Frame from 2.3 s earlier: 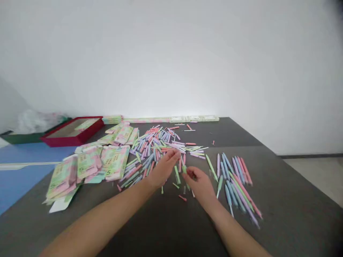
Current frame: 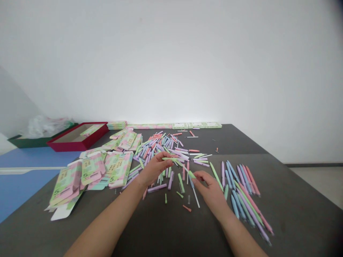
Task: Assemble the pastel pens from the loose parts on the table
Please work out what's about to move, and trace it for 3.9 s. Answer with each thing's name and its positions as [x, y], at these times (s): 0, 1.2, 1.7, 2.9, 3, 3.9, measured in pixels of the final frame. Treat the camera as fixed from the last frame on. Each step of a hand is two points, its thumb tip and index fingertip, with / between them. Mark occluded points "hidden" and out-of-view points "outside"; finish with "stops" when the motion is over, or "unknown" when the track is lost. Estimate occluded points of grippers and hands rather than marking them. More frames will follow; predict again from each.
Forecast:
green pen grip section with refill: [191, 175] [195, 184] [194, 181] [190, 183] [189, 185] [189, 187]
green pen barrel: [170, 158] [180, 174] [179, 174] [180, 176] [180, 177] [180, 179]
left hand: [173, 162]/[170, 159] [183, 177]/[181, 177] [184, 175]/[182, 176] [185, 180]/[184, 181] [185, 181]/[184, 181] [186, 185]/[184, 183]
right hand: [194, 179]/[192, 179] [190, 184]/[188, 178] [192, 184]/[189, 178] [190, 185]/[187, 191] [189, 185]/[186, 192] [188, 188]/[191, 197]

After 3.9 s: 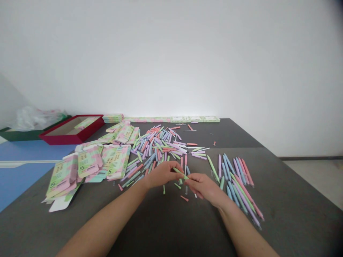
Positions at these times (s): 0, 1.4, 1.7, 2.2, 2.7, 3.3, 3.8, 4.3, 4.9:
green pen grip section with refill: [186, 178] [229, 242] [288, 206] [267, 201] [263, 209] [210, 204] stops
green pen barrel: [178, 171] [205, 203] [275, 185] [260, 186] [257, 187] [236, 187] stops
left hand: [184, 176]/[181, 175] [203, 199]/[205, 198] [200, 192]/[204, 191] [199, 194]/[204, 195] [176, 188]/[181, 186] [169, 185]/[175, 182] [171, 187]/[177, 184] [169, 184]/[176, 182] [166, 180]/[167, 168]
right hand: [185, 180]/[188, 188] [218, 214]/[210, 225] [277, 201]/[274, 202] [263, 195]/[262, 193] [259, 189]/[262, 185] [172, 147]/[171, 144] [171, 166]/[169, 158] [176, 159]/[178, 161] [168, 168]/[166, 168]

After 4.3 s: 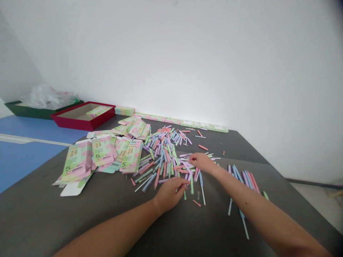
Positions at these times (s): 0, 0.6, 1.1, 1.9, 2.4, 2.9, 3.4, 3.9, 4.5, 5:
purple pen grip section: hidden [189, 167] [186, 178] [175, 170] [178, 166] [177, 174] [176, 171] [188, 192] [190, 197] [190, 196]
white pen refill: hidden hidden hidden hidden [203, 156] [215, 195] [238, 174] [232, 173] [230, 154] [197, 156]
left hand: [186, 186]/[191, 184] [183, 181]/[184, 169] [186, 179]/[187, 177] [179, 171]/[179, 170] [173, 167]/[175, 167] [175, 171]/[178, 174] [173, 169]/[176, 171] [187, 185]/[189, 189] [189, 190]/[192, 195] [189, 190]/[192, 194]
right hand: [189, 161]/[190, 164] [187, 169]/[184, 169] [187, 180]/[181, 179] [202, 154]/[201, 156] [202, 151]/[199, 149] [208, 182]/[205, 181] [237, 169]/[218, 157] [220, 166]/[216, 161] [221, 150]/[219, 148] [197, 156]/[195, 158]

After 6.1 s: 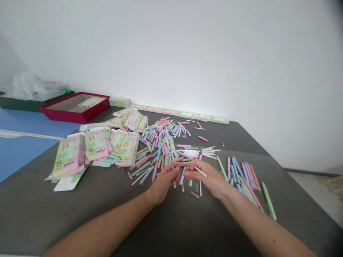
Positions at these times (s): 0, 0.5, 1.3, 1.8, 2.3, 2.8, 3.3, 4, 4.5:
purple pen grip section: [181, 178] [176, 180] [175, 180] [171, 171] [173, 173] [183, 181] [183, 177] [179, 173] [177, 169]
white pen refill: [199, 171] [212, 197] [194, 195] [193, 201] [185, 198] [194, 195] [190, 183] [186, 179] [183, 173]
left hand: [180, 169]/[183, 167] [177, 165]/[174, 173] [182, 170]/[183, 176] [169, 160]/[171, 159] [170, 162]/[173, 162] [187, 176]/[187, 179] [180, 171]/[184, 172] [176, 167]/[179, 169] [174, 164]/[177, 164]
right hand: [186, 173]/[192, 172] [203, 184]/[191, 189] [188, 191]/[180, 192] [187, 204]/[180, 200] [178, 197]/[175, 199] [185, 188]/[183, 190] [191, 189]/[182, 179] [186, 154]/[187, 155] [193, 155]/[192, 158]

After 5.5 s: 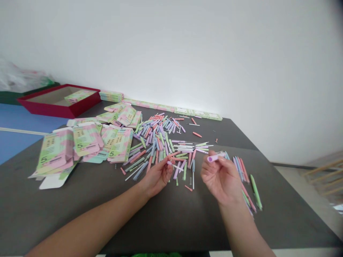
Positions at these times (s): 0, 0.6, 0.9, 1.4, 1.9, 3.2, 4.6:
purple pen grip section: [170, 163] [168, 162] [172, 165] [167, 164] [166, 162] [172, 169] [176, 174]
purple pen barrel: [216, 157] [199, 172] [195, 174] [191, 173] [188, 171] [189, 178] [191, 191]
left hand: [167, 159]/[170, 159] [165, 158]/[167, 159] [169, 159]/[172, 160] [173, 163]/[176, 163] [171, 161]/[175, 162] [178, 167]/[184, 170] [183, 175]/[189, 180]
right hand: [216, 157]/[213, 157] [190, 172]/[191, 169] [187, 173]/[186, 170] [186, 173]/[184, 168] [189, 176]/[189, 168] [190, 181]/[186, 180] [188, 185]/[185, 195]

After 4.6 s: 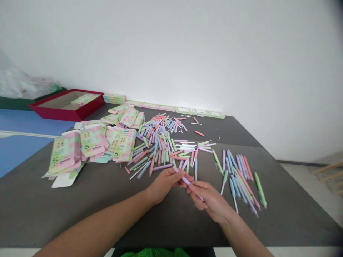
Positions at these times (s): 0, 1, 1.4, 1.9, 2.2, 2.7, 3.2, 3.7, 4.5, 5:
purple pen grip section: [178, 172] [174, 166] [175, 167] [176, 168] [176, 169] [228, 189] [271, 188] [270, 191] [273, 197] [273, 197]
purple pen barrel: [193, 188] [190, 181] [191, 183] [192, 184] [191, 182] [219, 171] [261, 176] stops
left hand: [185, 172]/[191, 178] [176, 163]/[180, 166] [176, 164]/[181, 166] [177, 165]/[181, 167] [180, 166]/[184, 169] [193, 185]/[198, 180] [190, 181]/[195, 181] [190, 180]/[195, 181] [178, 166]/[181, 166] [176, 162]/[179, 162]
right hand: [190, 183]/[187, 192] [203, 190]/[194, 181] [203, 193]/[196, 184] [204, 196]/[196, 188] [199, 189]/[191, 180] [229, 192]/[220, 188] [267, 187]/[267, 188] [268, 189]/[266, 189] [220, 166]/[217, 167] [189, 164]/[187, 164]

